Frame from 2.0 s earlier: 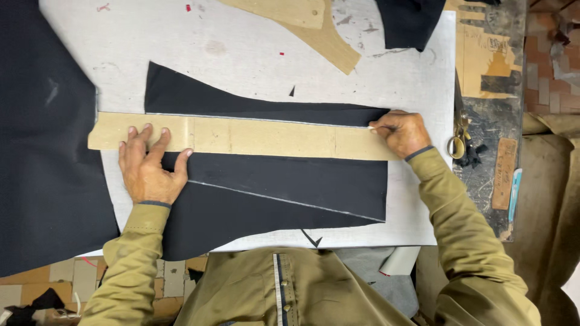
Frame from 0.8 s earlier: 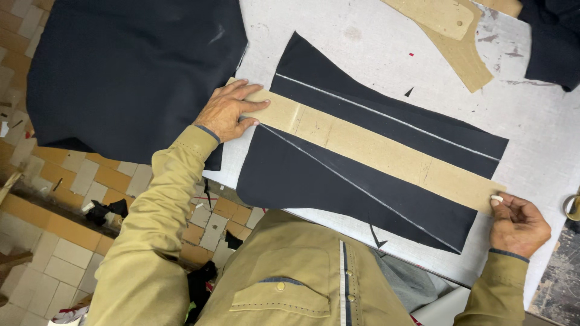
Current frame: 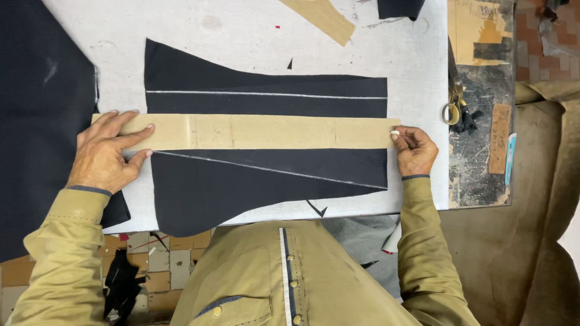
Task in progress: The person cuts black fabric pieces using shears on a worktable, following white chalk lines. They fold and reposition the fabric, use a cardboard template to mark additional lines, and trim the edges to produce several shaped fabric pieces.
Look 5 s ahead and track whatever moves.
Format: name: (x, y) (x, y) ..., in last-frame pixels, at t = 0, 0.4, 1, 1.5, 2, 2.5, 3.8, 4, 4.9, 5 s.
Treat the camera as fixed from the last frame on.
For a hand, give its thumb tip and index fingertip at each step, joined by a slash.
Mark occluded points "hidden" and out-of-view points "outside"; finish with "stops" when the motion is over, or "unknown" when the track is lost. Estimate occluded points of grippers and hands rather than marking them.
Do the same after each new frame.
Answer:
long cardboard template strip: (246, 132) (252, 134) (239, 142) (221, 141) (250, 128) (278, 121) (485, 59) stops
white tailor's chalk: (395, 133) (395, 132) (193, 148) (145, 149) (306, 150) (408, 149) stops
brass-handled shears: (452, 98) (452, 98) (452, 98) (452, 98) (452, 98) (452, 98) (455, 97) (454, 95) (458, 174) (454, 166)
chalk-lined black fabric panel: (267, 154) (275, 155) (278, 154) (267, 154) (272, 155) (272, 155) (266, 124) (266, 124) (256, 132) (255, 133)
left hand: (150, 155)/(153, 132) (150, 154)/(155, 131) (144, 144)/(155, 127) (141, 143)/(153, 128) (143, 148)/(154, 132) (145, 146)/(157, 129) (227, 153)/(201, 137) (230, 153)/(204, 132) (388, 179)/(378, 174) (384, 177)/(378, 176)
right hand: (393, 131)/(397, 125) (392, 131)/(397, 125) (196, 152)/(191, 143) (141, 153)/(130, 148) (309, 152)/(306, 148) (407, 150)/(410, 135) (466, 105)/(476, 94) (448, 106)/(455, 104) (483, 192)/(491, 186) (480, 183)/(488, 179)

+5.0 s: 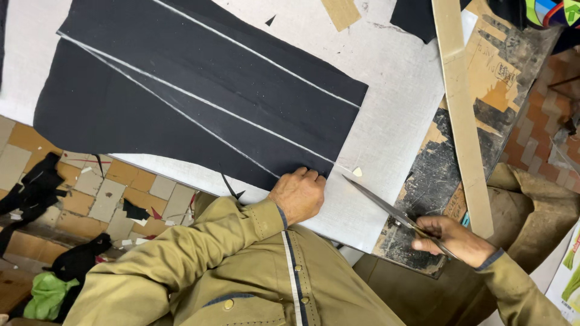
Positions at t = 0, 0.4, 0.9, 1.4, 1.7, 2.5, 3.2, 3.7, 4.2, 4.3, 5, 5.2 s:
brass-handled shears: (401, 217) (374, 186) (370, 182) (358, 172) (350, 168) (329, 157) (304, 146) (289, 139) (288, 140) (286, 140) (254, 122) (237, 112)
chalk-lined black fabric panel: (204, 81) (205, 81) (202, 88) (206, 79) (207, 82) (212, 83) (206, 78) (202, 73) (206, 75) (206, 75) (210, 71) (212, 72)
left hand: (318, 192)/(313, 189) (322, 195)/(319, 193) (323, 196)/(318, 195) (321, 194)/(322, 189) (319, 194)/(321, 189) (316, 196)/(318, 193) (307, 200)/(314, 195) (224, 163)/(224, 136) (222, 163)/(222, 136) (222, 163)/(223, 136) (221, 165)/(223, 139) (220, 165)/(221, 142)
right hand: (412, 245)/(424, 245) (384, 210)/(393, 208) (381, 209)/(396, 206) (366, 197)/(381, 194) (357, 194)/(373, 188) (333, 185)/(346, 180) (306, 169)/(320, 167) (290, 164)/(310, 159) (283, 164)/(301, 160) (279, 163)/(299, 159) (243, 142)/(261, 141) (226, 130)/(241, 131)

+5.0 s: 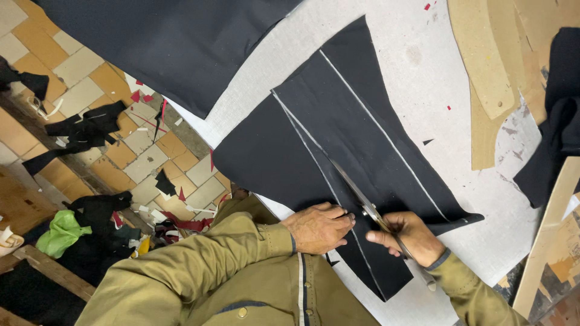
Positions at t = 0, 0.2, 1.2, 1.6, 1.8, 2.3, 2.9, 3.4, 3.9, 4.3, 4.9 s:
brass-handled shears: (370, 209) (360, 195) (345, 176) (333, 160) (332, 159) (319, 143) (402, 196) (471, 311) (471, 322) outside (475, 256)
chalk-lined black fabric panel: (349, 149) (351, 151) (351, 154) (353, 155) (353, 155) (348, 148) (369, 156) stops
wide black fabric offcut: hidden hidden hidden hidden hidden hidden (311, 199) (342, 236) (379, 292) (516, 173) outside
left hand: (343, 246)/(351, 223) (343, 246)/(348, 224) (341, 245)/(343, 232) (340, 244)/(344, 230) (340, 243)/(344, 229) (337, 241)/(339, 232) (293, 158)/(278, 125) (337, 206)/(329, 187) (406, 294)/(407, 281) (536, 218)/(540, 205) outside
right hand: (369, 235)/(382, 239) (362, 222)/(369, 224) (346, 204)/(358, 207) (337, 187)/(345, 191) (333, 187)/(345, 192) (320, 168)/(331, 174) (381, 218)/(394, 228) (443, 308)/(436, 316) (443, 323)/outside outside (452, 271)/(466, 283)

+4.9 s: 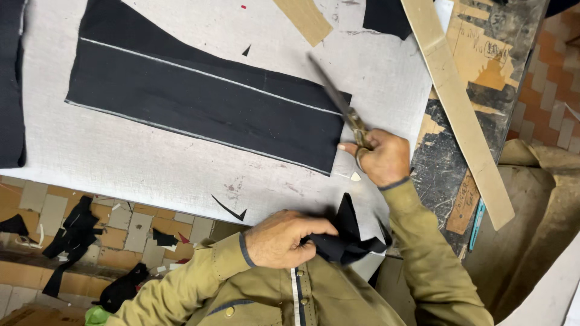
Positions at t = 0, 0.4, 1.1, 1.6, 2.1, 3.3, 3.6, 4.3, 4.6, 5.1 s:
brass-handled shears: (352, 118) (394, 127) (396, 122) (396, 122) (396, 122) (401, 133) (394, 185) (351, 177) stops
chalk-lined black fabric panel: (208, 100) (208, 100) (212, 100) (191, 117) (201, 138) (195, 142) (209, 145) (211, 147) (212, 149) (202, 145)
wide black fabric offcut: (349, 237) (403, 48) (341, 8) stops
left hand: (310, 245)/(329, 232) (339, 86)/(332, 40) (103, 69)/(61, 64) (41, 54)/(33, 44) (93, 92)/(26, 67) (311, 194)/(312, 177) (314, 193)/(313, 175) (320, 195)/(317, 171) (318, 195)/(316, 172) (296, 179)/(258, 150)
right hand: (347, 147)/(369, 149) (374, 145)/(394, 152) (330, 141)/(339, 131) (325, 171)/(325, 161) (311, 192)/(323, 182) (429, 165)/(419, 159) (425, 215)/(422, 204) (380, 205)/(384, 198) (374, 197)/(383, 196) (371, 195)/(382, 197)

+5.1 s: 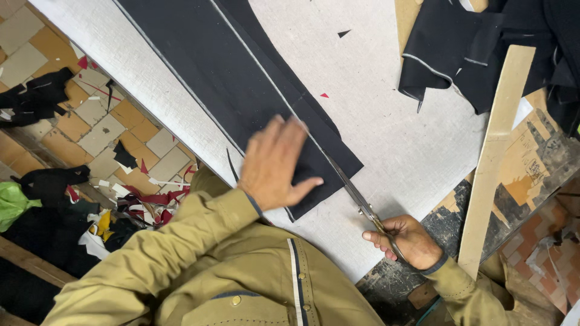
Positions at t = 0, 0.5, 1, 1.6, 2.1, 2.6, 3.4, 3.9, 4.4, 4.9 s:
brass-handled shears: (366, 209) (352, 190) (341, 176) (337, 171) (322, 150) (300, 122) (279, 95) (275, 92) (271, 83) (257, 71)
chalk-lined black fabric panel: (245, 95) (231, 77) (226, 74) (228, 67) (225, 63) (221, 56) (213, 57) (211, 51) (204, 37) (199, 19)
left hand: (317, 183)/(298, 134) (303, 174)/(262, 99) (301, 174)/(261, 99) (243, 85)/outside (240, 84)/outside (236, 81)/outside (188, 34)/outside (186, 33)/outside outside outside
right hand: (368, 236)/(375, 243) (350, 214)/(360, 220) (338, 201)/(348, 208) (331, 194)/(345, 204) (316, 179)/(331, 186) (296, 152)/(314, 164) (271, 123)/(289, 135) (265, 125)/(291, 134) (257, 118)/(279, 124) (243, 102)/(268, 109)

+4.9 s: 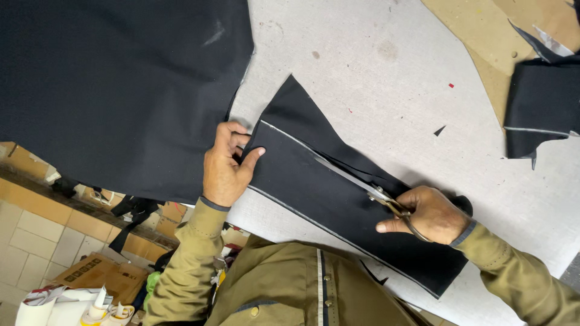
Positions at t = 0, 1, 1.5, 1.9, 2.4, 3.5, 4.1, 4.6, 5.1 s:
brass-handled shears: (379, 196) (342, 172) (332, 168) (323, 158) (456, 132) (484, 143) (486, 143) (473, 174) (283, 271)
chalk-lined black fabric panel: (344, 199) (324, 188) (316, 183) (325, 193) (362, 216) (359, 220) (399, 212) (394, 210) (397, 215)
left hand: (264, 148)/(247, 129) (255, 144)/(248, 125) (252, 143)/(247, 128) (252, 143)/(247, 132) (260, 150)/(251, 129) (266, 158)/(262, 149) (293, 169)/(293, 152) (289, 175)/(290, 163) (283, 179)/(288, 166)
right hand: (381, 232)/(403, 228) (344, 207)/(365, 204) (331, 200)/(357, 198) (323, 187)/(342, 187) (452, 173)/(469, 166) (460, 273)/(466, 281) (489, 176)/(524, 147) (460, 221)/(454, 215) (275, 302)/(267, 309)

